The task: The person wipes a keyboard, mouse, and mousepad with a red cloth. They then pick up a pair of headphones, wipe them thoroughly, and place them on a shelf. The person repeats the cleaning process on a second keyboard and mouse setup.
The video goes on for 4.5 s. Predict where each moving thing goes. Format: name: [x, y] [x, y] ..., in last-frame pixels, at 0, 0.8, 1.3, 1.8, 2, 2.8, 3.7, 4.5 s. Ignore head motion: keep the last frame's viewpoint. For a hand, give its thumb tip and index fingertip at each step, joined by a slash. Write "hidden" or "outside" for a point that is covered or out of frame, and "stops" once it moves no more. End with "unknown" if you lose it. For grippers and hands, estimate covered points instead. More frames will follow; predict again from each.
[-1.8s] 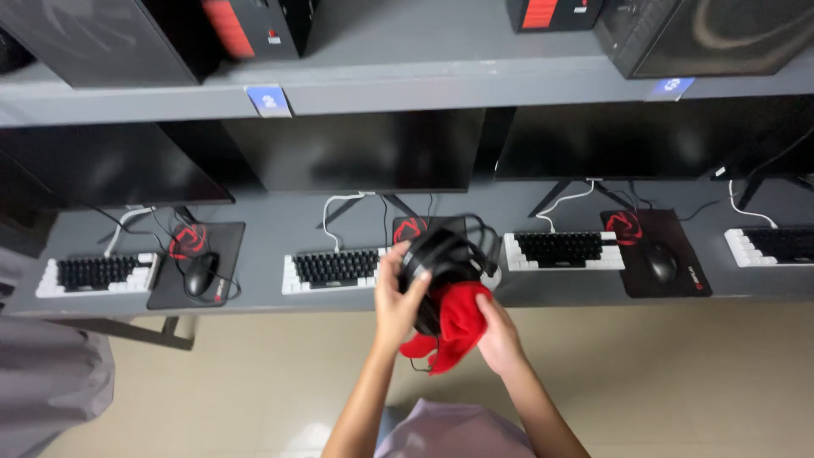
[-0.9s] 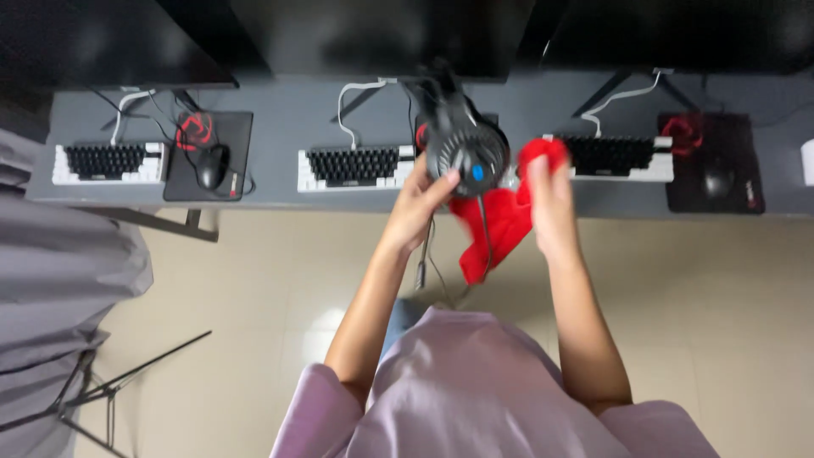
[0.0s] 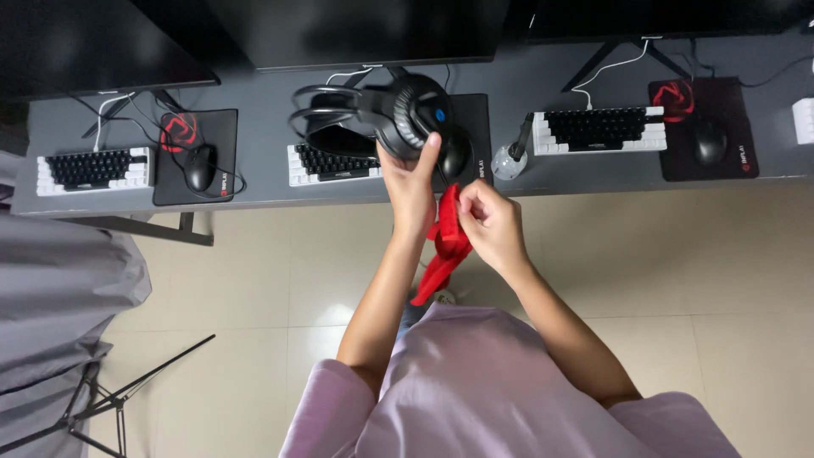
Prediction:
black headphones: [392, 117] [394, 105] [508, 51] outside outside outside hidden hidden
red cloth: [448, 242] [467, 256] [543, 214] [504, 56] [487, 14] outside [599, 231] [522, 233]
left hand: [437, 141]/[407, 118] [445, 124]/[410, 102] [538, 146]/[518, 91] outside outside outside [635, 202]/[638, 183] [553, 163]/[546, 173]
right hand: [461, 207]/[466, 208] [483, 237]/[492, 238] [498, 169]/[585, 47] outside outside outside [643, 204]/[655, 191] [552, 246]/[540, 244]

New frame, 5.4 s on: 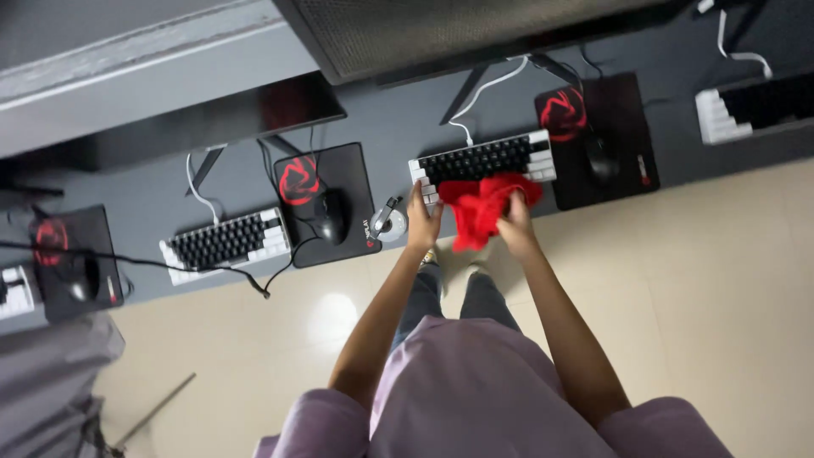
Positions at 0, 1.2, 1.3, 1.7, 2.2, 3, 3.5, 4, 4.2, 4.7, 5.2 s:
red cloth: [481, 206] [419, 168] [426, 162] [416, 146] [459, 148] [455, 187] [443, 168] [434, 157] [458, 159] [434, 157] [457, 164]
black and white keyboard: [482, 165] [482, 165] [482, 165] [482, 165] [482, 165] [382, 156] [423, 164] stops
left hand: [439, 201]/[415, 180] [402, 161]/[387, 142] [407, 165]/[392, 145] [408, 171]/[387, 149] [406, 179]/[381, 149] [431, 178]/[441, 116] [442, 205]/[413, 120] [388, 163]/[373, 131] [392, 159]/[376, 129] [391, 156]/[374, 128] [385, 153]/[367, 128]
right hand: [487, 213]/[491, 189] [420, 189]/[422, 182] [415, 186]/[419, 180] [408, 168]/[413, 167] [455, 143]/[464, 151] [449, 214]/[449, 198] [435, 197]/[431, 171] [426, 176]/[430, 148] [455, 197]/[459, 173] [401, 190]/[417, 150] [452, 176]/[458, 158]

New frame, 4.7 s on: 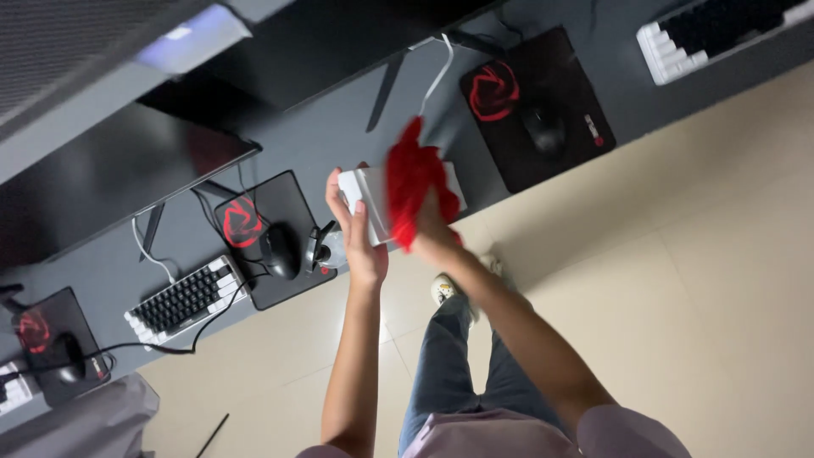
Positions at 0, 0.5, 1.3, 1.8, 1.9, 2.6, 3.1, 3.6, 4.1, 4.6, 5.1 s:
red cloth: [413, 182] [444, 173] [435, 208] [459, 250] [459, 251] [487, 240] [494, 247] [391, 190] [395, 181] [411, 153] [396, 154]
black and white keyboard: [397, 201] [396, 195] [375, 205] [425, 207] [431, 210] [345, 233] [339, 236] [316, 219] stops
left hand: [360, 201]/[338, 169] [354, 197]/[332, 169] [419, 215]/[368, 158] [445, 246]/[409, 174] [441, 250]/[414, 175] [375, 253]/[366, 192] [375, 252]/[362, 194] [361, 155]/[332, 123] [350, 172]/[346, 161] [360, 183]/[359, 180] [360, 188]/[347, 167]
right hand: [385, 224]/[393, 178] [441, 187]/[444, 167] [412, 231]/[420, 200] [455, 236]/[465, 215] [461, 241]/[467, 220] [505, 243]/[495, 223] [527, 255]/[507, 226] [395, 193]/[383, 170] [403, 165]/[388, 161] [381, 73]/[376, 73] [371, 93]/[369, 98]

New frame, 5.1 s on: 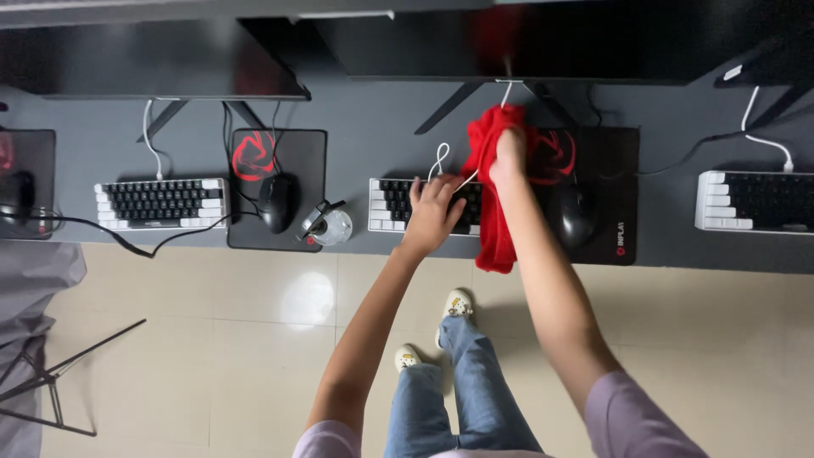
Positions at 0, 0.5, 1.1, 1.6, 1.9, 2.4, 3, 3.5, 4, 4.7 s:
red cloth: [491, 178] [523, 211] [548, 212] [536, 220] [528, 218] [515, 219] [498, 254] [488, 195] [498, 177] [490, 216]
left hand: [461, 201]/[459, 177] [507, 158]/[504, 159] [534, 148]/[536, 145] [514, 118]/[519, 121] [496, 121]/[500, 118] [469, 156]/[458, 128] [452, 133]/[455, 131] [426, 135]/[441, 140] [472, 179]/[476, 185] [464, 146]/[467, 141]
right hand: [498, 112]/[494, 116] [488, 195]/[482, 185] [518, 175]/[514, 169] [483, 178]/[489, 185] [475, 192]/[481, 195] [485, 192]/[489, 192] [489, 250]/[488, 221] [504, 163]/[489, 155] [490, 91]/[481, 89] [485, 169]/[484, 158]

